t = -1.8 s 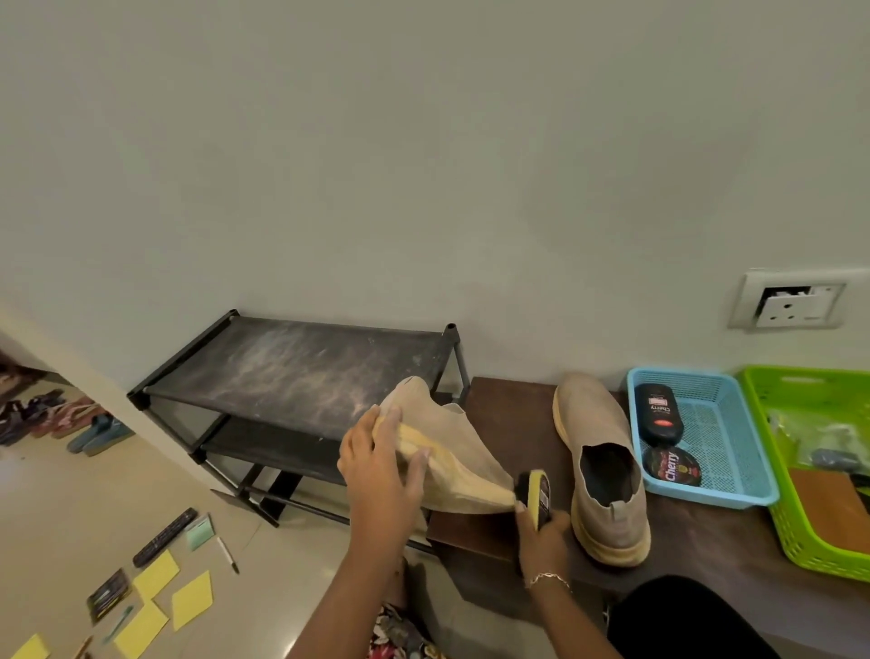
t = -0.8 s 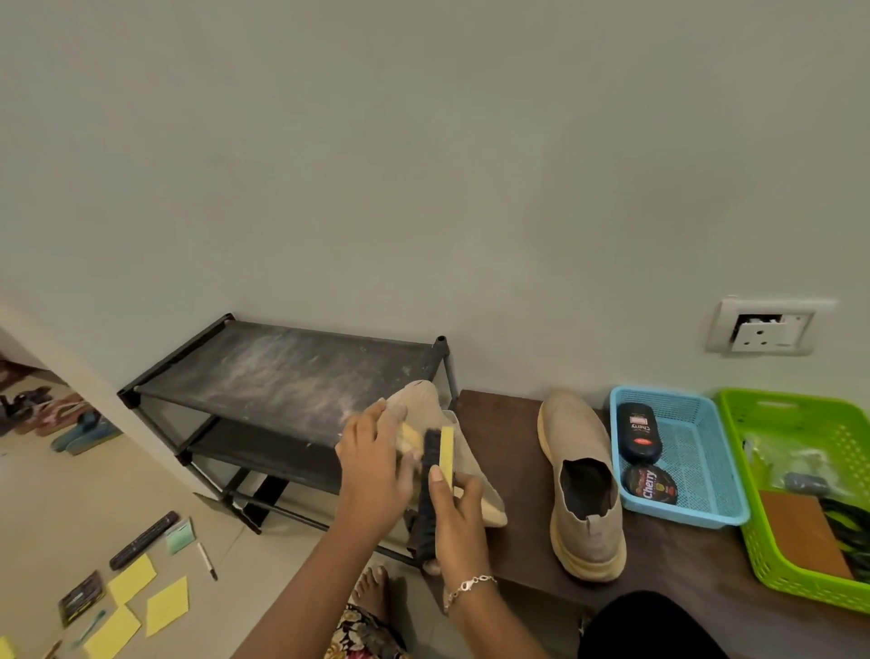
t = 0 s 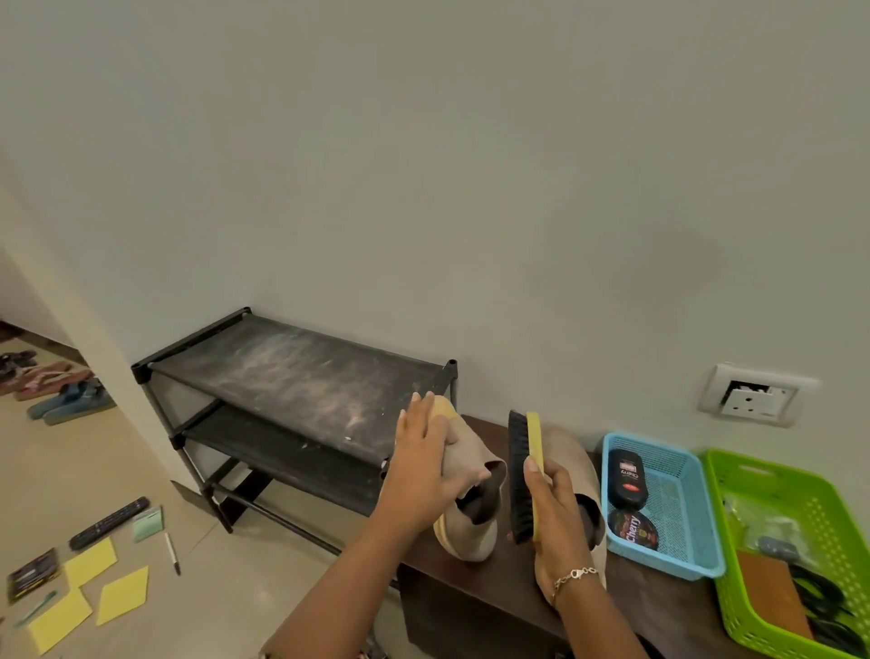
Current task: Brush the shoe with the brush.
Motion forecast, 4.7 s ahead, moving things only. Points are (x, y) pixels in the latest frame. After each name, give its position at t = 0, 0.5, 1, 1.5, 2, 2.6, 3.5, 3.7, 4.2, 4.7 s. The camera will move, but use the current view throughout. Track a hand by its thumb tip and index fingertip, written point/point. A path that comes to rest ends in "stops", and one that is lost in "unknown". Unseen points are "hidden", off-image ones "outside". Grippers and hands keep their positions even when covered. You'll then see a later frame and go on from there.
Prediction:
beige slip-on shoe: (465, 478) (456, 480) (452, 478) (429, 487) (427, 507) (419, 514) (431, 560) (437, 554) (472, 512) (474, 497)
yellow shoe brush with black bristles: (525, 473) (470, 426) (476, 428) (481, 464) (498, 490) (517, 552) (474, 602) (491, 626) (654, 609) (686, 624)
left hand: (485, 468)/(456, 442) (476, 489)/(406, 383) (447, 483)/(424, 381) (417, 460)/(418, 409) (409, 473)/(404, 431) (381, 482)/(383, 440) (381, 567)/(378, 598) (395, 567)/(402, 597) (453, 548)/(437, 554) (480, 557)/(439, 535)
right hand: (522, 459)/(521, 453) (463, 439)/(480, 417) (474, 439)/(483, 429) (472, 479)/(482, 463) (487, 501)/(494, 494) (503, 554)/(506, 568) (473, 591)/(460, 613) (487, 604)/(468, 631) (657, 598)/(644, 608) (705, 621)/(711, 635)

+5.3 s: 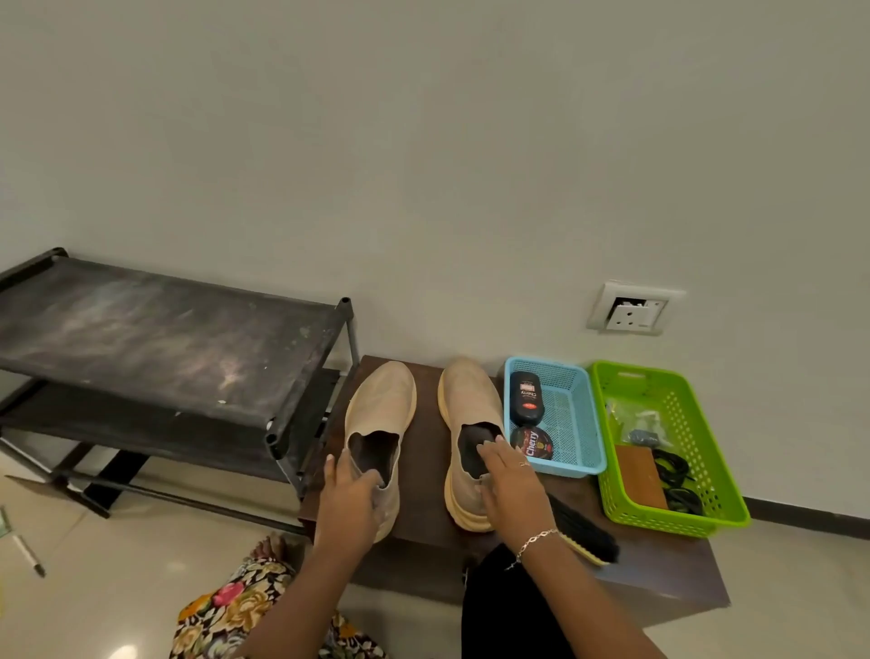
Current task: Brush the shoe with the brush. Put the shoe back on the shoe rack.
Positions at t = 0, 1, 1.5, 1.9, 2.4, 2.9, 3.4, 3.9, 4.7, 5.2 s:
beige slip-on shoe: (377, 442) (295, 405) (143, 310) (167, 333) (150, 338) stops
beige slip-on shoe: (472, 438) (386, 377) (234, 319) (250, 337) stops
yellow shoe brush with black bristles: (582, 533) (582, 533) (582, 533) (582, 533) (582, 533) (582, 533) (562, 517) (599, 470) (559, 412) (561, 413)
left hand: (386, 497)/(384, 480) (267, 484)/(261, 463) (105, 398)/(110, 369) (132, 374)/(141, 351) (269, 449)/(244, 399) (460, 490)/(443, 439) (482, 467)/(469, 429) (504, 465)/(489, 412) (504, 448)/(493, 397) (494, 461)/(480, 409)
right hand: (475, 508)/(475, 468) (356, 393)/(356, 378) (174, 317)/(179, 308) (170, 344)/(179, 339) (300, 431)/(311, 402) (550, 489)/(552, 472) (572, 537)/(572, 501) (605, 488)/(588, 459) (572, 418)/(569, 431) (574, 427)/(574, 429)

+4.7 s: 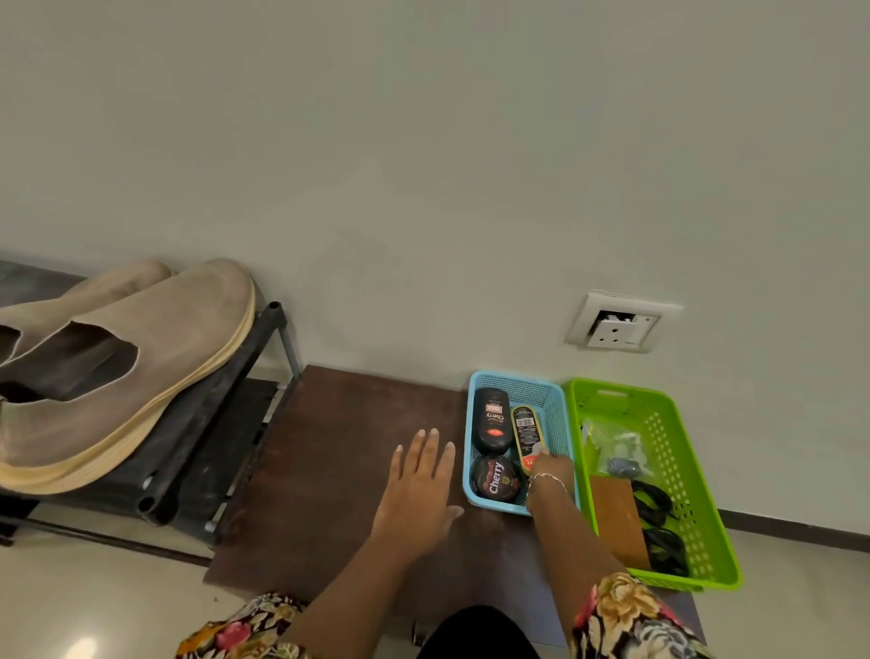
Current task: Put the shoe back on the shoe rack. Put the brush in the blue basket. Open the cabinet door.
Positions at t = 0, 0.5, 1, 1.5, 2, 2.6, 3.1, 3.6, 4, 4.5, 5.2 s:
dark brown cabinet door: hidden hidden hidden hidden hidden (338, 619) (332, 647) (283, 655) outside outside outside
dark brown cabinet door: hidden hidden hidden hidden hidden (559, 651) (559, 651) outside outside outside outside
left hand: (460, 495)/(449, 431) (446, 516)/(431, 448) (424, 615)/(396, 516) (412, 553)/(400, 500) (395, 614)/(401, 601) (428, 637)/(424, 655) outside outside/(375, 634) outside unknown
right hand: (544, 447)/(539, 460) (545, 464)/(545, 464) (522, 548)/(521, 549) (455, 527)/(452, 531) (470, 598)/(456, 613) outside/(476, 656) outside outside/(450, 658) outside outside outside

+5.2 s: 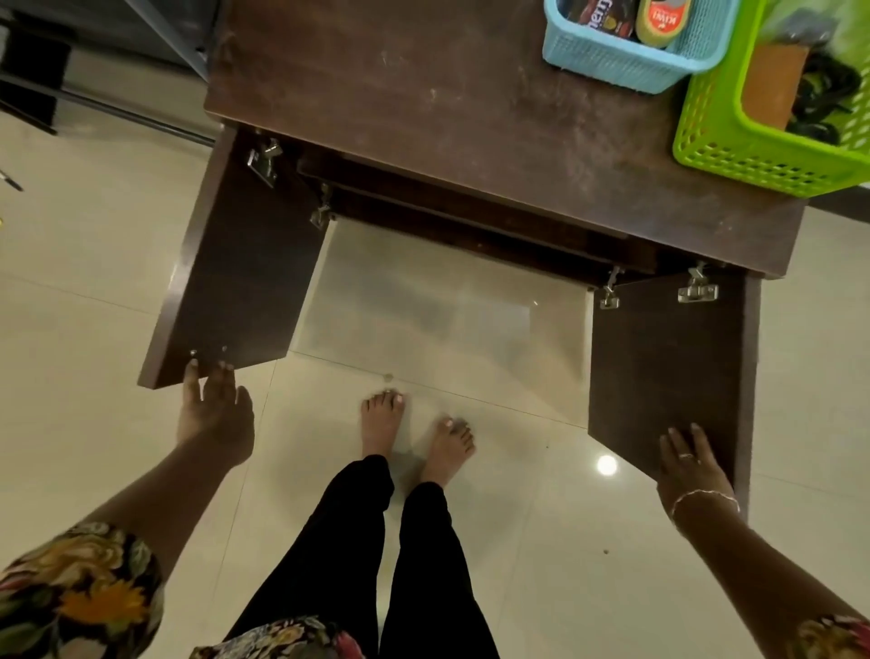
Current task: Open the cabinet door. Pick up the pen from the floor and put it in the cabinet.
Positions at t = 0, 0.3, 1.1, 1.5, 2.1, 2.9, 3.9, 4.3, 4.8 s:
dark brown cabinet door: (242, 258) (239, 293) (239, 293) hidden hidden hidden hidden hidden hidden
left hand: (362, 397)/(365, 378) (277, 420)/(261, 377) outside unknown
right hand: (662, 480)/(656, 456) (608, 460)/(583, 421) outside outside outside outside outside outside outside

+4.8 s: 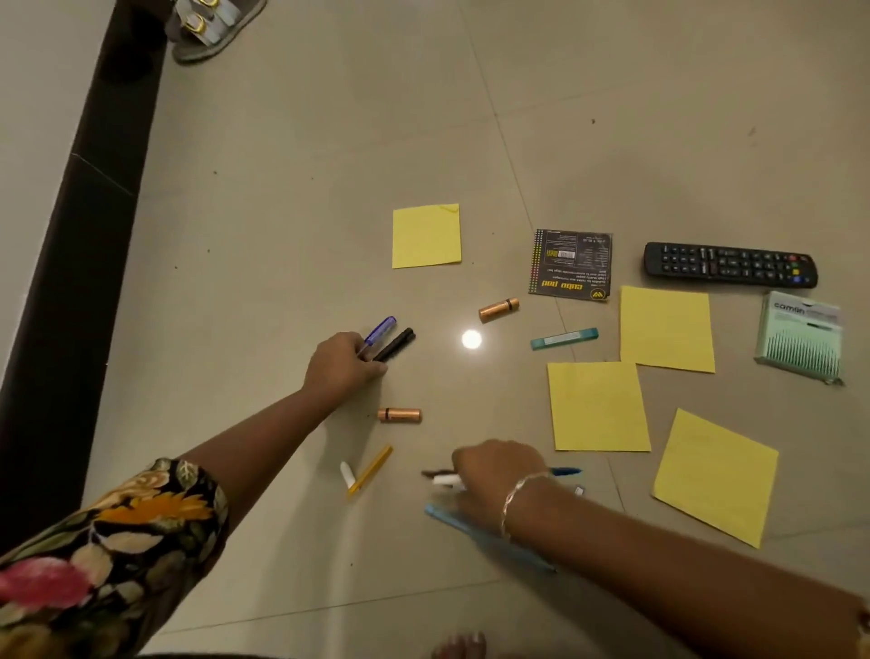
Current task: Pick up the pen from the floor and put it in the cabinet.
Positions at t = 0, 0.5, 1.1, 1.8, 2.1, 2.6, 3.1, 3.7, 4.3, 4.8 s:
bunch of purple, black and yellow pens: (370, 348) (378, 352) (382, 402) (343, 372) (317, 395) (358, 462) (392, 396) (456, 316) hidden hidden
bunch of white and blue pens: (489, 477) (558, 473) (533, 401) (532, 300) (514, 303) (528, 330) (619, 291) outside hidden hidden
left hand: (384, 361)/(365, 363) (408, 377)/(380, 382) (388, 419)/(383, 411) (374, 366)/(377, 380) (346, 381)/(345, 385) (359, 457)/(371, 442) (430, 388)/(413, 418) (523, 274)/(550, 264) unknown
right hand: (447, 484)/(458, 466) (548, 471)/(517, 454) (512, 403)/(497, 394) (511, 307)/(497, 284) (505, 302)/(490, 289) (492, 328)/(493, 322) (578, 277)/(573, 276) unknown

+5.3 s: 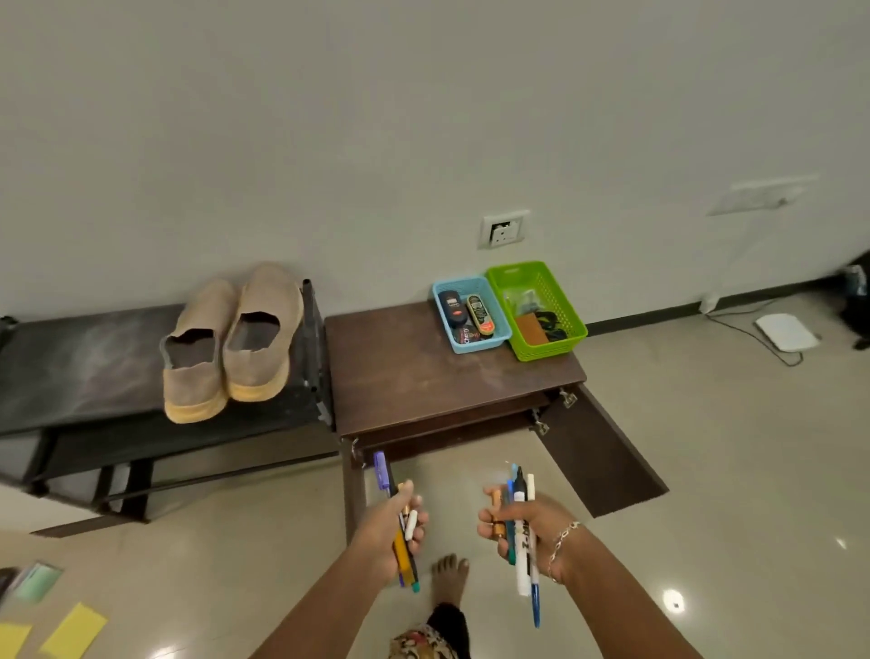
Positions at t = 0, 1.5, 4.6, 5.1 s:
bunch of purple, black and yellow pens: (398, 523) (383, 426) hidden hidden
bunch of white and blue pens: (521, 533) (419, 418) hidden hidden
left hand: (410, 484)/(419, 508) (389, 419)/(379, 424) unknown
right hand: (489, 521)/(480, 501) (401, 404)/(405, 404) unknown

